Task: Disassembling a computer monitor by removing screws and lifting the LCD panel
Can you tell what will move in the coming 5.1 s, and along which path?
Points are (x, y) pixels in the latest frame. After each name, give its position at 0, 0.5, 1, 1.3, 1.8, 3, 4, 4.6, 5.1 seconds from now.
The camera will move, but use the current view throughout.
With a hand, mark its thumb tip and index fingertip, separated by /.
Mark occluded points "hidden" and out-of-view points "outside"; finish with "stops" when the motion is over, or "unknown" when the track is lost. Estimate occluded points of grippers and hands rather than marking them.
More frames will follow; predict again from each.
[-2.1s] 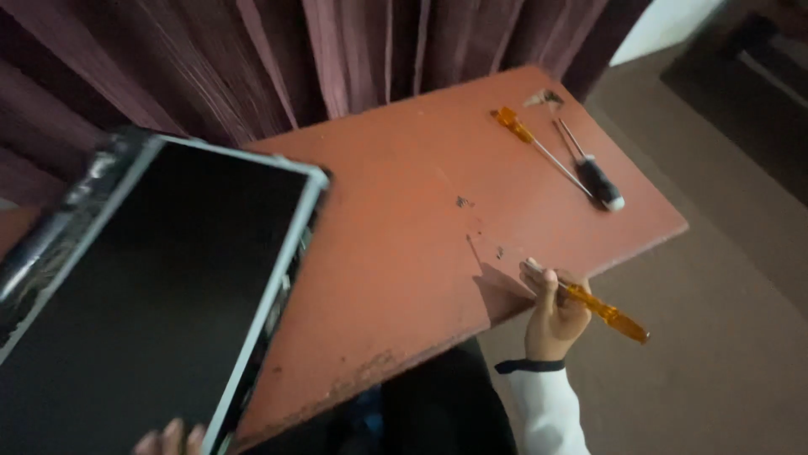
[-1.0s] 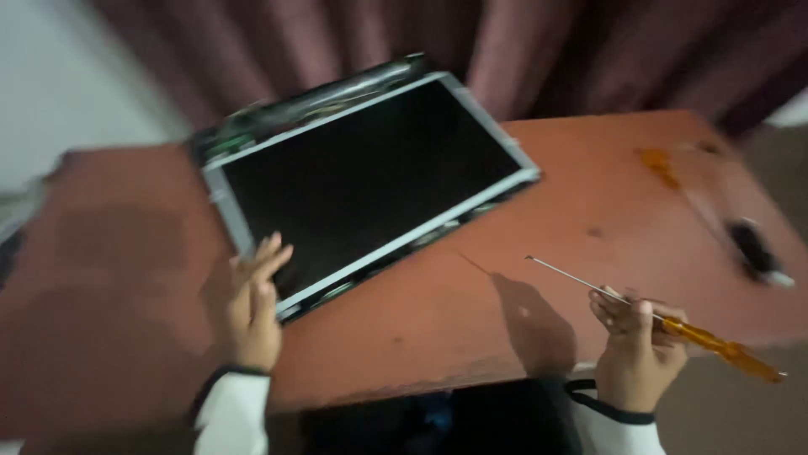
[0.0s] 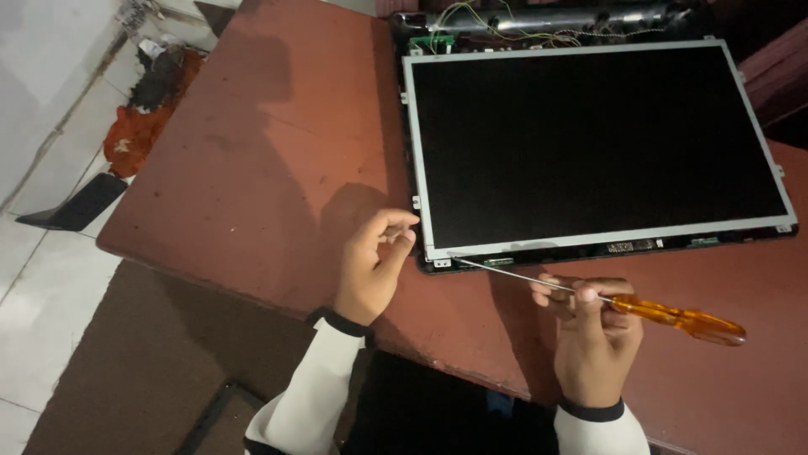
long orange-handled screwdriver: (615, 302) (608, 303) (604, 303) (604, 304) (603, 302) (614, 305) (517, 247) (529, 231) (490, 228)
left hand: (408, 232)/(417, 223) (410, 232)/(418, 223) (409, 232)/(417, 223) (410, 231)/(418, 223) (410, 232)/(418, 223) (439, 253)/(442, 266) (445, 255)/(449, 257) (471, 255)/(464, 259) (465, 254)/(459, 262)
right hand: (588, 288)/(580, 288) (580, 289)/(575, 290) (577, 289)/(572, 292) (579, 290)/(571, 292) (577, 290)/(570, 291) (564, 286)/(567, 290) (478, 258)/(498, 254) (481, 246)/(487, 243) (473, 242)/(483, 241)

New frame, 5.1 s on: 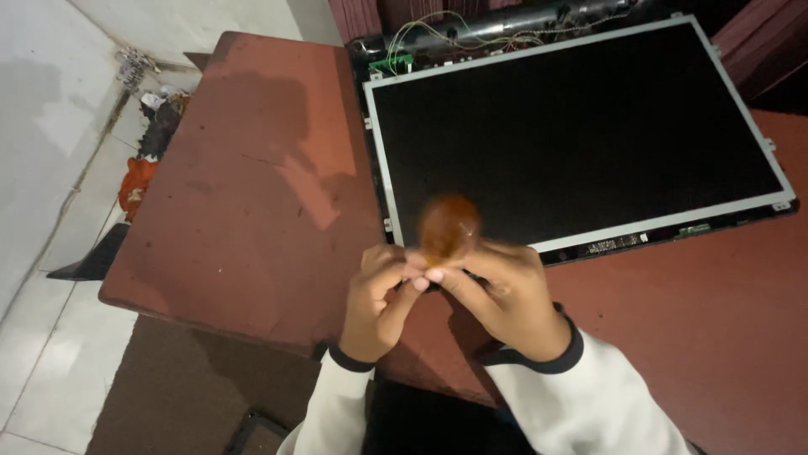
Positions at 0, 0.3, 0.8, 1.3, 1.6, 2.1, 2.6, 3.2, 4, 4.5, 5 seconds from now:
LCD panel in black casing: (566, 142) (566, 142) (566, 142) (566, 142) (566, 142) (515, 162) (529, 200) (540, 206) stops
long orange-handled screwdriver: (438, 253) (431, 252) (440, 273) (417, 267) (622, 285) outside outside outside outside outside outside
tiny black screw: hidden hidden hidden hidden hidden hidden outside outside (712, 406) stops
left hand: (428, 277)/(426, 284) (428, 278)/(424, 285) (427, 276)/(418, 288) (419, 280)/(423, 287) (428, 273)/(428, 256) (638, 262)/(667, 192) (551, 327)/(600, 282) (545, 336)/(592, 299) (568, 346)/(601, 301) stops
right hand: (422, 269)/(433, 266) (422, 274)/(432, 275) (425, 271)/(437, 282) (413, 279)/(433, 287) (553, 302)/(567, 306) outside outside outside outside outside outside

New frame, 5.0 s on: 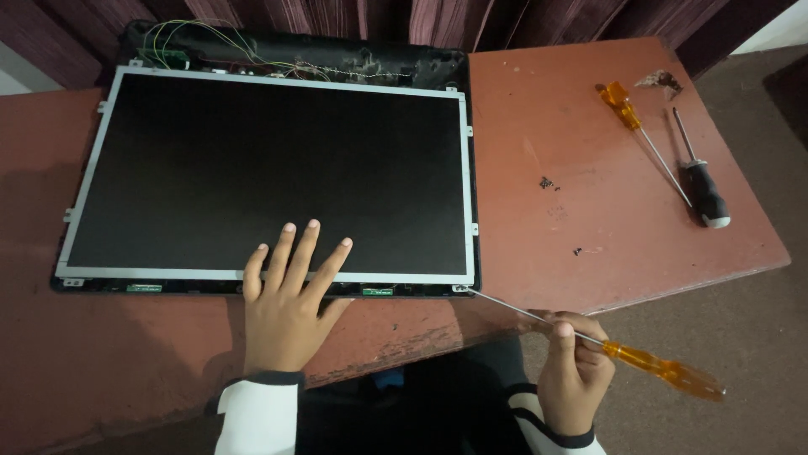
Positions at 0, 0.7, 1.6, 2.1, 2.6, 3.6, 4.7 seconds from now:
long orange-handled screwdriver: (606, 346) (600, 346) (635, 325) (497, 244) (504, 248) (506, 258) (496, 260)
left hand: (349, 294)/(347, 242) (438, 302)/(437, 288) (466, 292)/(469, 288) (472, 284)/(468, 283) (475, 288)/(468, 285) (473, 288)/(467, 279) (468, 294)/(475, 290)
right hand: (565, 321)/(545, 325) (560, 321)/(543, 325) (553, 305)/(539, 307) (462, 262)/(474, 272) (464, 266)/(472, 270) (463, 270)/(485, 260) (473, 285)/(489, 274)

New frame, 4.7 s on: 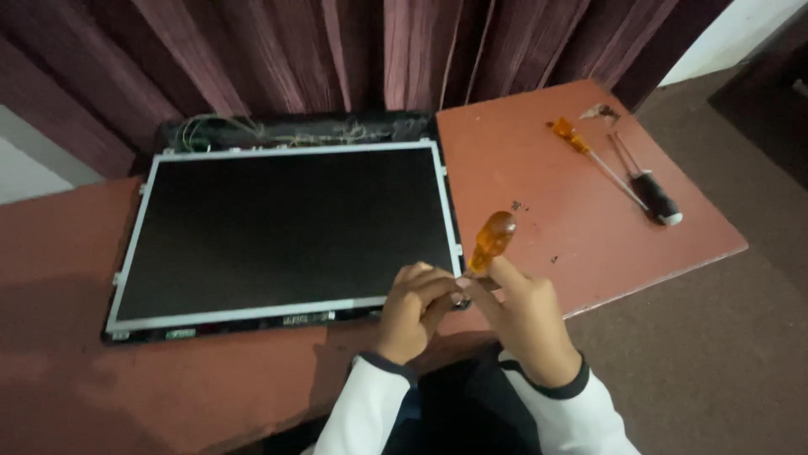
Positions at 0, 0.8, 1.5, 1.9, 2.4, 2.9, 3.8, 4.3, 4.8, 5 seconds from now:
LCD panel in black casing: (290, 230) (290, 230) (314, 236) (314, 233) (302, 249) (287, 251) stops
long orange-handled screwdriver: (480, 263) (535, 315) (661, 332) (668, 335) (609, 364) (605, 398) outside outside (548, 389) (511, 362)
tiny black screw: hidden hidden (560, 261) (558, 258) (457, 332) (432, 360) (421, 400) (430, 367) hidden hidden
left hand: (462, 295)/(468, 293) (456, 278)/(460, 274) (461, 322)/(457, 257) (453, 340)/(453, 271) (414, 328)/(446, 315) (424, 361)/(433, 363) (411, 399)/(424, 396) (424, 371)/(448, 371) (433, 364)/(429, 324) (437, 352)/(447, 343)
right hand: (464, 286)/(476, 275) (514, 311)/(506, 306) (632, 308)/(629, 315) (639, 313)/(637, 319) (578, 357)/(575, 353) (569, 395)/(564, 388) outside outside/(507, 449) (537, 377)/(516, 358) (474, 365)/(471, 341)

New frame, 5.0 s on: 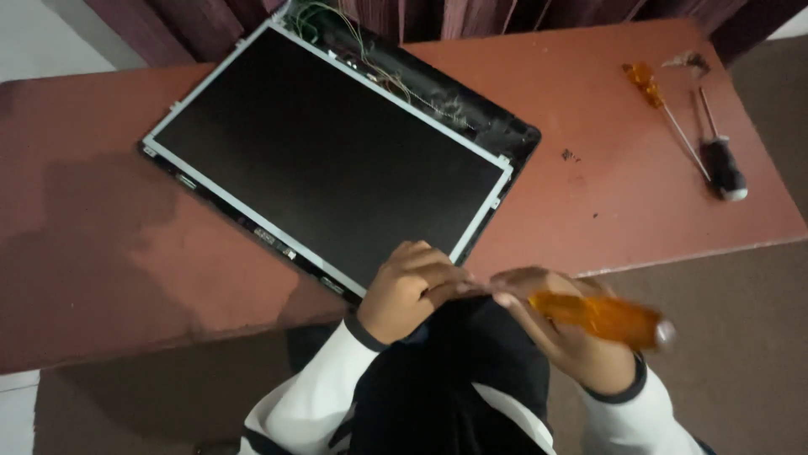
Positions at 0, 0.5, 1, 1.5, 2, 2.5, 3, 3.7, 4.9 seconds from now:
long orange-handled screwdriver: (538, 302) (503, 251) (504, 253) (507, 252) (503, 253) (504, 254) (501, 252) (490, 264) (483, 309)
right hand: (501, 299)/(502, 277) (478, 270)/(482, 258) (476, 271)/(481, 259) (477, 268)/(481, 258) (472, 264)/(476, 258) (473, 263)/(474, 255) (464, 263)/(472, 254) (435, 274)/(457, 272) (451, 295)/(469, 300)

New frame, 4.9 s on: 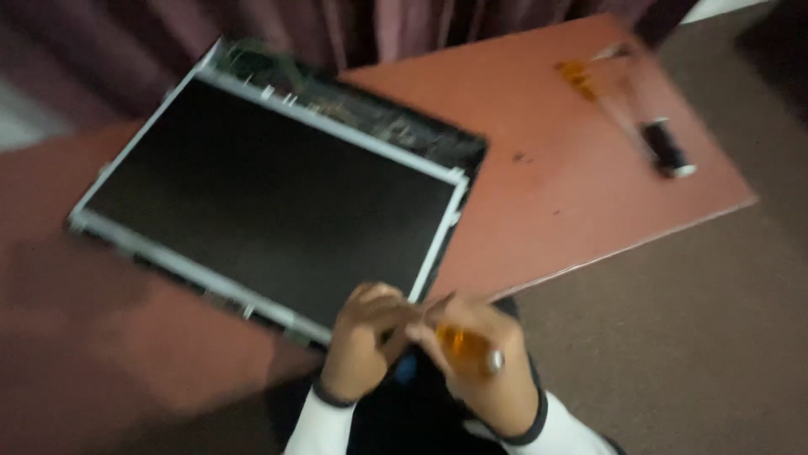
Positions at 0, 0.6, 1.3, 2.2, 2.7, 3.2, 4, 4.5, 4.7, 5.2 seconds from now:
LCD panel in black casing: (278, 205) (275, 218) (273, 215) (255, 231) stops
long orange-handled screwdriver: (449, 339) (679, 272) (668, 273) (531, 283) (531, 283) (529, 283) (508, 288) (560, 301) (550, 279) (430, 240)
tiny black screw: (557, 212) (557, 212) (544, 222) (415, 300) (414, 302) (414, 303) (389, 310) (421, 303) hidden hidden
left hand: (426, 325)/(430, 314) (389, 365)/(390, 303) (361, 370)/(369, 310) (348, 301)/(346, 289) (348, 301)/(347, 290) (349, 302)/(350, 291) (351, 306)/(350, 294) (352, 302)/(355, 294) (404, 302)/(399, 286) (403, 287)/(406, 288)
right hand: (413, 330)/(434, 331) (661, 244)/(635, 244) (647, 251)/(623, 256) (513, 278)/(494, 288) (511, 280)/(495, 290) (508, 280)/(494, 290) (486, 284)/(471, 298) (542, 293)/(516, 296) (501, 281)/(481, 281) (398, 272)/(414, 265)

